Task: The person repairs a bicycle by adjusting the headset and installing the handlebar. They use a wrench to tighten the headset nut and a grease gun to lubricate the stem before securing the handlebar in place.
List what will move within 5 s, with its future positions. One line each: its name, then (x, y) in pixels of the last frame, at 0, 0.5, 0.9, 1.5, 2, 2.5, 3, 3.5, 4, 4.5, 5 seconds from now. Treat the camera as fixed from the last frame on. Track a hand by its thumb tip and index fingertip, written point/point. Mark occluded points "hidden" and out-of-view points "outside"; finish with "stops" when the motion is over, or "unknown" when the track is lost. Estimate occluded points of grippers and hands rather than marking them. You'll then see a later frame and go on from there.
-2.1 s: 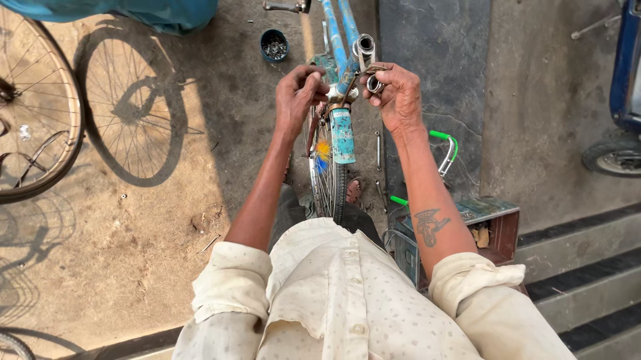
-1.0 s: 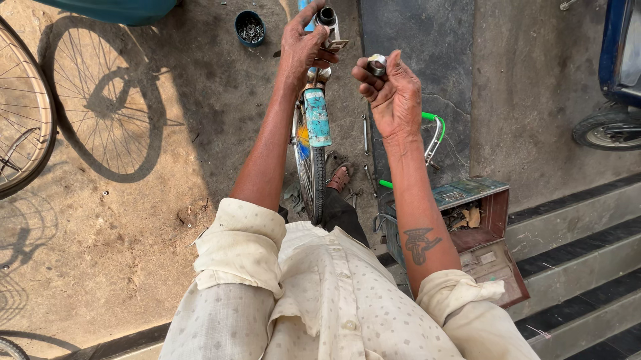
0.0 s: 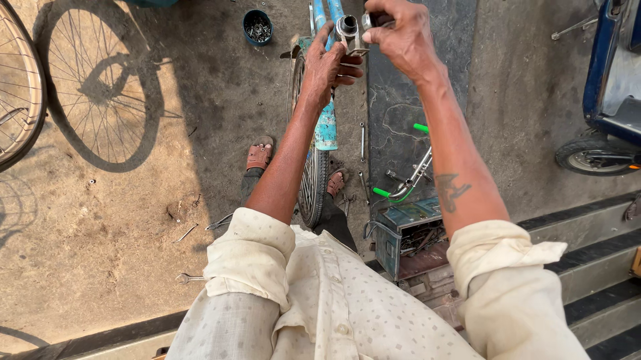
silver headset lock nut: (375, 20) (356, 26) (355, 26) hidden hidden hidden hidden hidden hidden hidden hidden
left hand: (345, 39)/(333, 12) (302, 78)/(290, 57) (209, 183)/(200, 172) (209, 208)/(205, 197) (204, 226)/(199, 216) (203, 222)/(198, 212) (204, 223)/(199, 213) (203, 227)/(198, 218) (205, 228)/(202, 219) (204, 229)/(201, 221) (295, 79)/(282, 49)
right hand: (360, 31)/(362, 6) (355, 25)/(342, 12) (353, 27)/(346, 14) (343, 20)/(361, 10) (333, 31)/outside (341, 25)/(358, 15) (338, 20)/(352, 13) (334, 19)/(352, 10) (327, 15)/(344, 2) (332, 21)/(350, 9) (328, 13)/(351, 8)

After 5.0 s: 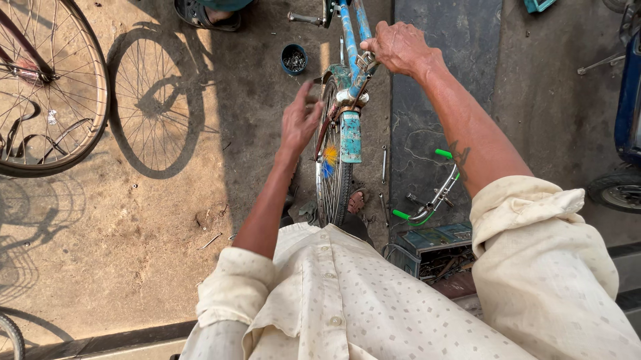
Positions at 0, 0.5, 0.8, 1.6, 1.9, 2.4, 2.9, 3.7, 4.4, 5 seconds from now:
blue bicycle: (357, 85) (355, 63) (355, 64) (355, 58) (355, 57) (353, 58) (351, 54) (348, 14) (351, 15) (352, 18)
metal headset bracket: (368, 63) (374, 69) (379, 69) (382, 69) (383, 67) (380, 69) (381, 70) (367, 74) stops
left hand: (325, 98)/(315, 72) (386, 71)/(381, 57) (384, 76)/(381, 71) (380, 77)/(376, 71) (380, 77)/(376, 74) (378, 79)/(372, 78) (375, 79)/(369, 77) (357, 84)/(355, 77) stops
right hand: (358, 41)/(379, 38) (355, 45)/(369, 35) (360, 51)/(373, 37) (346, 45)/(370, 44) (344, 42)/(367, 41) (350, 55)/(367, 44) (346, 56)/(365, 47) (345, 46)/(360, 42) (340, 45)/(352, 36) (349, 63)/(355, 50)

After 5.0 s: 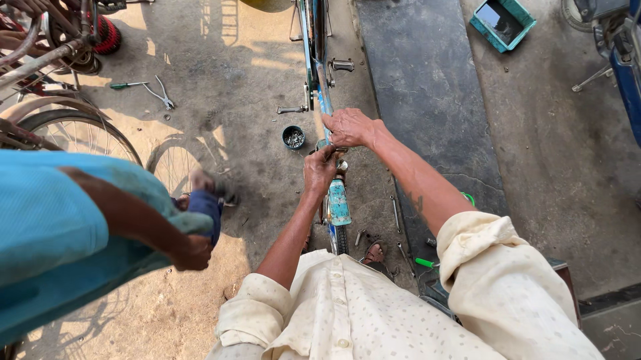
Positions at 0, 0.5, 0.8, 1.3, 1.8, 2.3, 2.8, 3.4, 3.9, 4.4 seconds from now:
blue bicycle: (324, 103) (324, 103) (326, 99) (326, 96) (326, 96) (325, 97) (326, 97) (326, 100) (325, 97) (325, 90)
left hand: (338, 153)/(338, 149) (342, 156)/(341, 152) (333, 155)/(328, 151) (332, 151)/(329, 143) (333, 141)/(320, 131) (339, 152)/(335, 147) (339, 153)/(336, 150) (341, 153)/(337, 148) stops
right hand: (330, 138)/(334, 126) (326, 134)/(336, 122) (317, 137)/(325, 125) (308, 133)/(327, 124) (269, 182)/(311, 177) (332, 140)/(333, 129) (320, 138)/(332, 131) (326, 136)/(330, 125) (328, 130)/(332, 124) (318, 129)/(328, 119)

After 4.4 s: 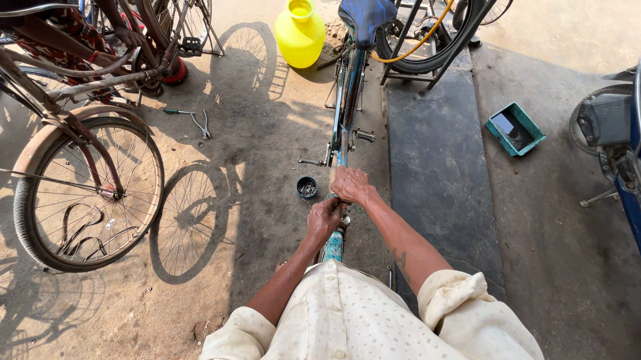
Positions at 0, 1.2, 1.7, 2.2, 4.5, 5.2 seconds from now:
blue bicycle: (343, 150) (313, 198) (307, 208) (299, 200) (290, 272) (326, 176)
large double open-ended wrench: hidden hidden outside outside outside (389, 344)
left hand: (345, 204)/(342, 200) (314, 245)/(302, 229) (330, 239)/(301, 214) (295, 214)/(336, 227) (330, 282)/(313, 280) (332, 330)/(332, 322)
right hand: (329, 181)/(339, 176) outside outside outside outside outside

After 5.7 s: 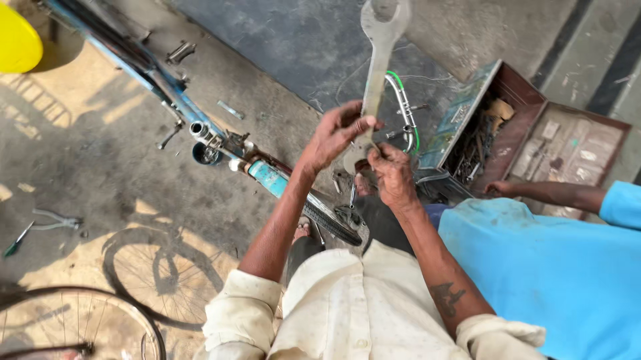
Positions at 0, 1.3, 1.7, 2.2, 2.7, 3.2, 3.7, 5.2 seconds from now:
blue bicycle: (190, 115) (199, 115) (193, 103) (198, 104) (199, 109) (196, 106) (196, 106) (194, 98)
silver headset lock nut: (198, 130) (198, 130) (211, 122) (217, 123) (216, 125) (216, 126) (218, 126) (227, 126)
metal headset bracket: (213, 146) (241, 131) (240, 134) stops
large double open-ended wrench: (375, 82) (276, 48) (233, 63) (266, 72) (268, 74) (265, 75) (268, 82) (232, 82)
left hand: (364, 119)/(372, 112) (261, 120)/(240, 114) (258, 126)/(249, 130) (259, 134)/(254, 137) (187, 142)/(206, 127) (181, 121)/(220, 102) (181, 125)/(219, 106) (200, 127)/(213, 123)
right hand: (375, 152)/(369, 157) (250, 64)/(262, 60) (217, 91)/(220, 82) (242, 88)/(255, 83) (256, 101)/(259, 87) (250, 101)/(263, 77) (253, 105)/(269, 87) (234, 80)/(227, 89)

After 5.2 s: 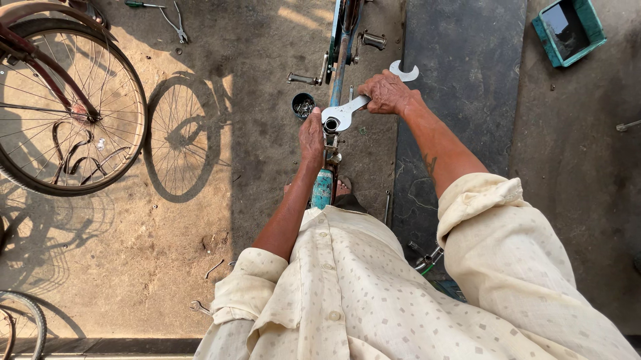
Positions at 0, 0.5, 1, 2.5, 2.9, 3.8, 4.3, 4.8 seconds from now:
blue bicycle: (338, 85) (338, 87) (340, 82) (342, 61) (345, 65) (339, 76) (339, 81) (336, 92)
large double open-ended wrench: (369, 97) (368, 94) (374, 94) (371, 98) (372, 98) (404, 52) (413, 180) (396, 141)
left hand: (317, 101)/(326, 104) (321, 112)/(323, 106) (331, 113)/(327, 109) (318, 114)/(343, 124) (318, 117)/(341, 127) (319, 106)/(339, 119) (308, 102)/(324, 114) (296, 101)/(313, 108)
right hand: (371, 102)/(361, 99) (364, 99)/(357, 94) (372, 99)/(369, 96) (372, 100)/(376, 97) (373, 100)/(376, 98) (397, 57)/(404, 55) (408, 174)/(406, 185) (390, 145)/(396, 146)

